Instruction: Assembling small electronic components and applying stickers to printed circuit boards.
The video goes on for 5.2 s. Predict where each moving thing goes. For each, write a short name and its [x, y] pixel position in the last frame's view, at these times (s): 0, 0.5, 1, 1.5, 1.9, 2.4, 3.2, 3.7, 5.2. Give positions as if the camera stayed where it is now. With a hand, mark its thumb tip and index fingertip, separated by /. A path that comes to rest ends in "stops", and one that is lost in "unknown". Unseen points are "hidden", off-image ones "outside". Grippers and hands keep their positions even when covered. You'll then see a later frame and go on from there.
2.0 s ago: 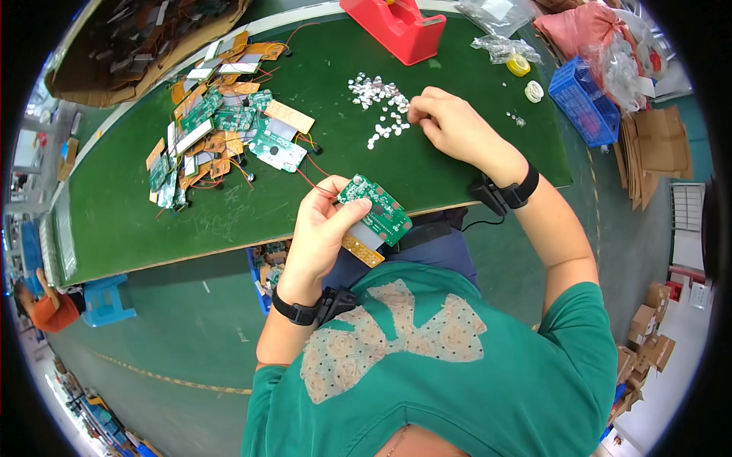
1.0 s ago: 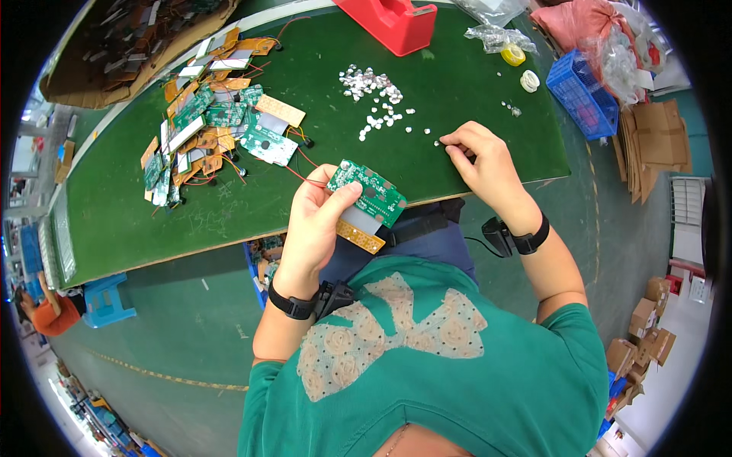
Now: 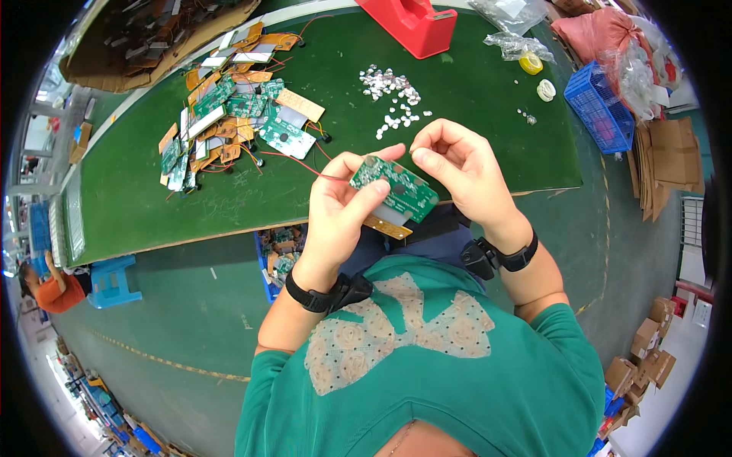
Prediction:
green circuit board with battery, orange strip and red wire: [395, 190] [398, 196] [394, 194] [387, 170] [386, 169] [388, 171] [397, 164] [383, 172] [379, 175]
tiny silver dome contact: [412, 152] [410, 148] [408, 144] [397, 147] [389, 149] hidden hidden hidden hidden
left hand: [384, 181]/[377, 176] [386, 193]/[375, 181] [381, 188]/[371, 181] [382, 173]/[374, 162] [382, 172]/[371, 161] [387, 174]/[375, 164] [397, 166]/[394, 150] [380, 171]/[379, 158] [377, 177]/[377, 161]
right hand: [416, 154]/[415, 153] [419, 152]/[418, 145] [417, 147]/[420, 138] [419, 146]/[418, 139] [401, 154]/[406, 149] [393, 155]/[394, 156] [409, 122]/[407, 130] [436, 3]/[438, 11] [451, 29]/[444, 37]

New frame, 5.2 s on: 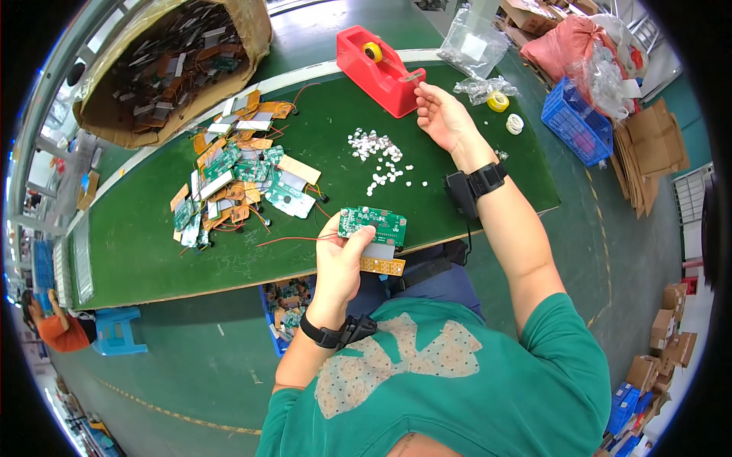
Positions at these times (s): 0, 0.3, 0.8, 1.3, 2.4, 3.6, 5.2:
green circuit board with battery, orange strip and red wire: [373, 226] [366, 224] [368, 226] [373, 229] [368, 232] [386, 242] [386, 247]
tiny silver dome contact: hidden hidden hidden [408, 183] [408, 183] [408, 183] [388, 202]
small piece of clear tape: [414, 79] [417, 78] [415, 76] [390, 171] [364, 213] hidden hidden
left hand: [371, 228]/[370, 214] [362, 226]/[362, 212] [365, 228]/[365, 215] [372, 231]/[372, 216] [371, 236]/[364, 225] [386, 246]/[390, 222] [386, 254]/[386, 238]
right hand: [423, 84]/[418, 92] [424, 89]/[423, 92] [420, 86]/[418, 89] [398, 170]/[400, 174] [370, 217]/[379, 215] [420, 184]/[421, 180] [398, 201]/[401, 198]

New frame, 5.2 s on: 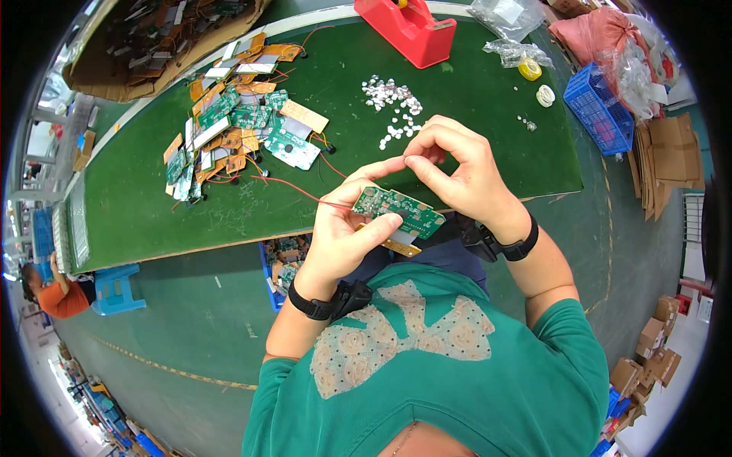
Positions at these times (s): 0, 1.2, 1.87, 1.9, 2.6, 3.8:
green circuit board with battery, orange strip and red wire: [398, 213] [387, 189] [386, 189] [386, 188] [386, 180] [379, 189]
left hand: [397, 219]/[399, 201] [390, 195]/[381, 182] [389, 189]/[389, 176] [389, 189]/[389, 175] [386, 182]/[385, 173] [379, 191]/[380, 178]
right hand: [415, 160]/[419, 158] [403, 175]/[410, 178] [401, 175]/[404, 177] [401, 174]/[403, 177] [399, 161]/[400, 169] [441, 21]/[442, 20]

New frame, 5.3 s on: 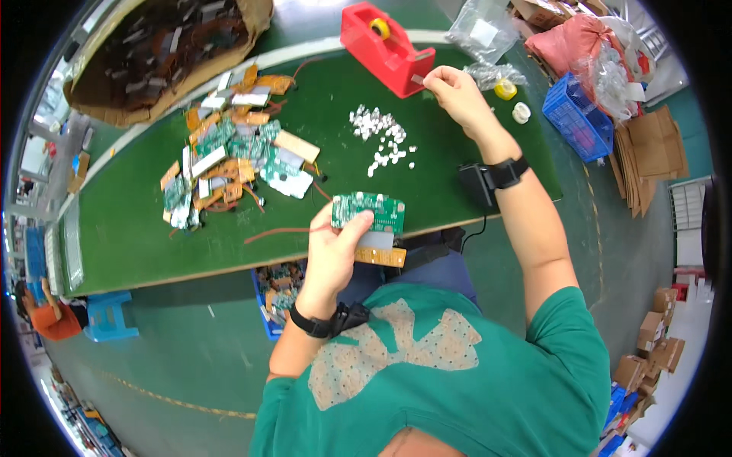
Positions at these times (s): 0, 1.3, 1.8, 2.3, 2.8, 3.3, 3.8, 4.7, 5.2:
green circuit board with battery, orange strip and red wire: [368, 214] [370, 223] [371, 231] [378, 244] [373, 234] [371, 233] [374, 230] [359, 211] [365, 210]
tiny silver dome contact: [412, 165] [412, 165] [412, 165] [412, 165] [418, 169] [423, 173] [414, 180] [387, 187] hidden
small piece of clear tape: [417, 79] [380, 206] hidden hidden hidden hidden hidden hidden hidden
left hand: [369, 214]/[371, 201] [374, 228]/[373, 215] [374, 234]/[372, 224] [382, 244]/[378, 238] [376, 234]/[382, 219] [372, 232]/[381, 213] [377, 228]/[384, 198] [362, 212]/[355, 211] [372, 212]/[364, 206]
right hand: [425, 86]/[427, 91] [388, 214]/[395, 209] [385, 221]/[396, 225] [410, 195]/[412, 198] [424, 172]/[424, 169] [436, 177]/[436, 172] [421, 182]/[424, 182] [391, 190]/[399, 187] [392, 188]/[396, 193]

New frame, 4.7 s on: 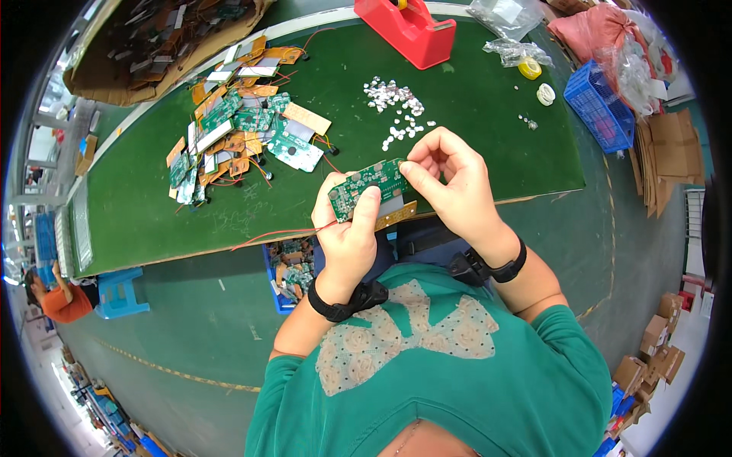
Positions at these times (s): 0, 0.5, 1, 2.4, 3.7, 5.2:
green circuit board with battery, orange strip and red wire: [369, 189] [376, 188] [392, 183] [376, 190] [382, 193] [370, 186]
small piece of clear tape: hidden hidden hidden [433, 15] [404, 149] [388, 161]
left hand: [373, 191]/[365, 188] [384, 191]/[376, 183] [397, 186]/[397, 186] [375, 190]/[375, 186] [381, 193]/[390, 189] [377, 186]/[381, 186]
right hand: [405, 167]/[413, 165] [406, 166]/[410, 171] [421, 163]/[415, 168] [435, 19]/[440, 15] [418, 133]/[413, 118] [392, 164]/[412, 152]

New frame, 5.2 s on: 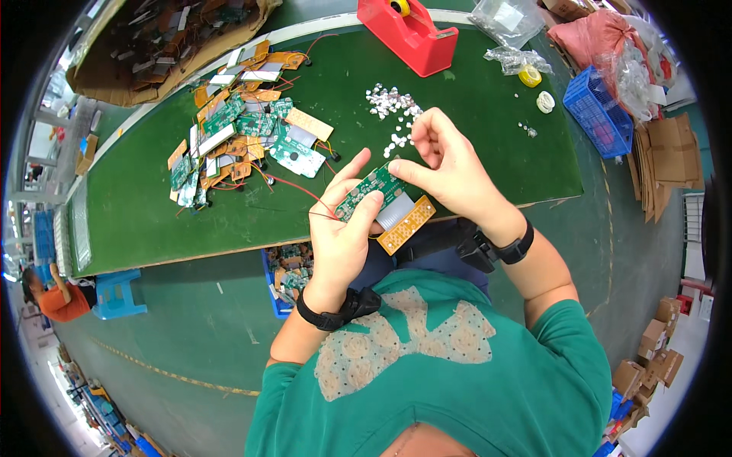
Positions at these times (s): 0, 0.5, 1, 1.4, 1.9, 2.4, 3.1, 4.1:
green circuit board with battery, orange strip and red wire: [371, 193] [371, 193] [392, 221] [400, 224] [389, 214] [396, 220] [397, 221] [368, 179]
tiny silver dome contact: [432, 131] [432, 131] [432, 131] [432, 131] [430, 132] [411, 161] [408, 165] [373, 165]
left hand: [378, 193]/[382, 193] [376, 193]/[380, 192] [396, 216]/[395, 221] [404, 222]/[404, 228] [393, 212]/[398, 216] [399, 220]/[400, 220] [401, 221]/[395, 226] [371, 183]/[373, 175]
right hand: [393, 171]/[412, 159] [387, 170]/[396, 181] [402, 194]/[418, 208] [442, 132]/[440, 127] [436, 135]/[439, 134] [418, 163]/[419, 155] [414, 167]/[415, 161] [383, 167]/[394, 168]

